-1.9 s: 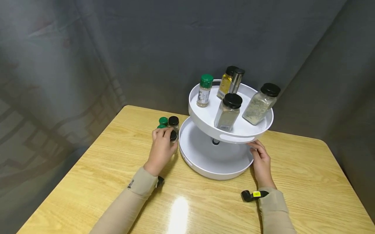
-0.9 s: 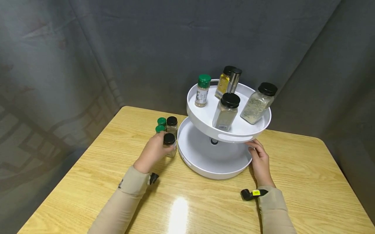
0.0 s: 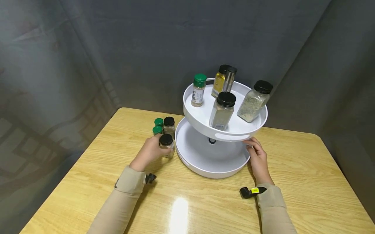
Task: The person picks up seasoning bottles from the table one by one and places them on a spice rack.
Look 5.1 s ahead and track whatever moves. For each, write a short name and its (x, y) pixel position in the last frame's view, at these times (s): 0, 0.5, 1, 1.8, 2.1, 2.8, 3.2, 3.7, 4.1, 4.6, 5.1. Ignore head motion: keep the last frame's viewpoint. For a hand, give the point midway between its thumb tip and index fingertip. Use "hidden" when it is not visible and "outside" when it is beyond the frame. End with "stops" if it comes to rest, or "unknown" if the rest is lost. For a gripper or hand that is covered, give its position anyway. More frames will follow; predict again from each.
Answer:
small black-lidded glass spice jar: (167, 145) (167, 143) (166, 137) (179, 133) (183, 129) (187, 125) (188, 127) (188, 128) stops
left hand: (169, 146) (170, 143) (170, 136) (183, 131) (188, 127) (194, 126) (194, 127) (193, 126) (194, 124) (192, 124) (189, 125)

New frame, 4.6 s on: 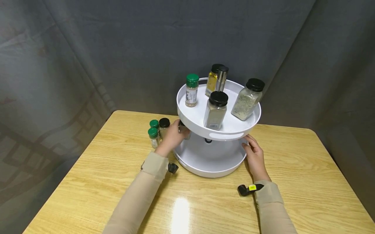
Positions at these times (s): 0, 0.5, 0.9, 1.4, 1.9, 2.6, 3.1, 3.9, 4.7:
small green-capped spice bottle: (154, 137) (154, 137) (154, 137) (154, 137) (154, 137) (153, 137) (153, 137) (154, 133) (167, 129)
left hand: (188, 124) (184, 126) (175, 122) (158, 119) (154, 127) (155, 135) (156, 134) (155, 130) (171, 128)

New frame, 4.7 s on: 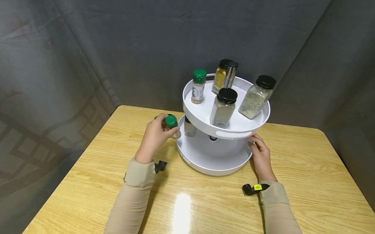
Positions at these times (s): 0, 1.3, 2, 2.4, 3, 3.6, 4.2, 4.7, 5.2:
small green-capped spice bottle: (173, 127) (185, 137) (187, 139) (188, 139) (187, 139) (187, 136) stops
left hand: (176, 125) (190, 135) (190, 138) (191, 139) (190, 137) (182, 137) (183, 140) (183, 139) (186, 140)

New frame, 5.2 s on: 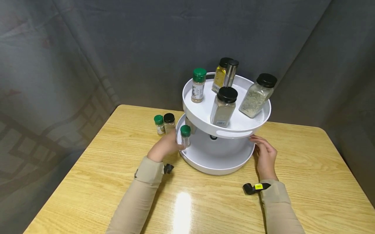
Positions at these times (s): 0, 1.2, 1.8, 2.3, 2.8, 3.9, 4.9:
left hand: (187, 139) (181, 135) (181, 136) (180, 135) (173, 123) (160, 118) (159, 117)

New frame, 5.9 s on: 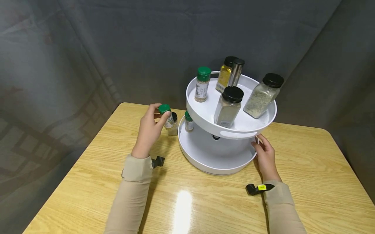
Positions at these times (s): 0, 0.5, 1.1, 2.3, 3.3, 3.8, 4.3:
small green-capped spice bottle: (167, 116) (178, 120) (187, 126) (187, 135) stops
left hand: (167, 110) (179, 113) (189, 120) (191, 129) (189, 129) (183, 128) (173, 120)

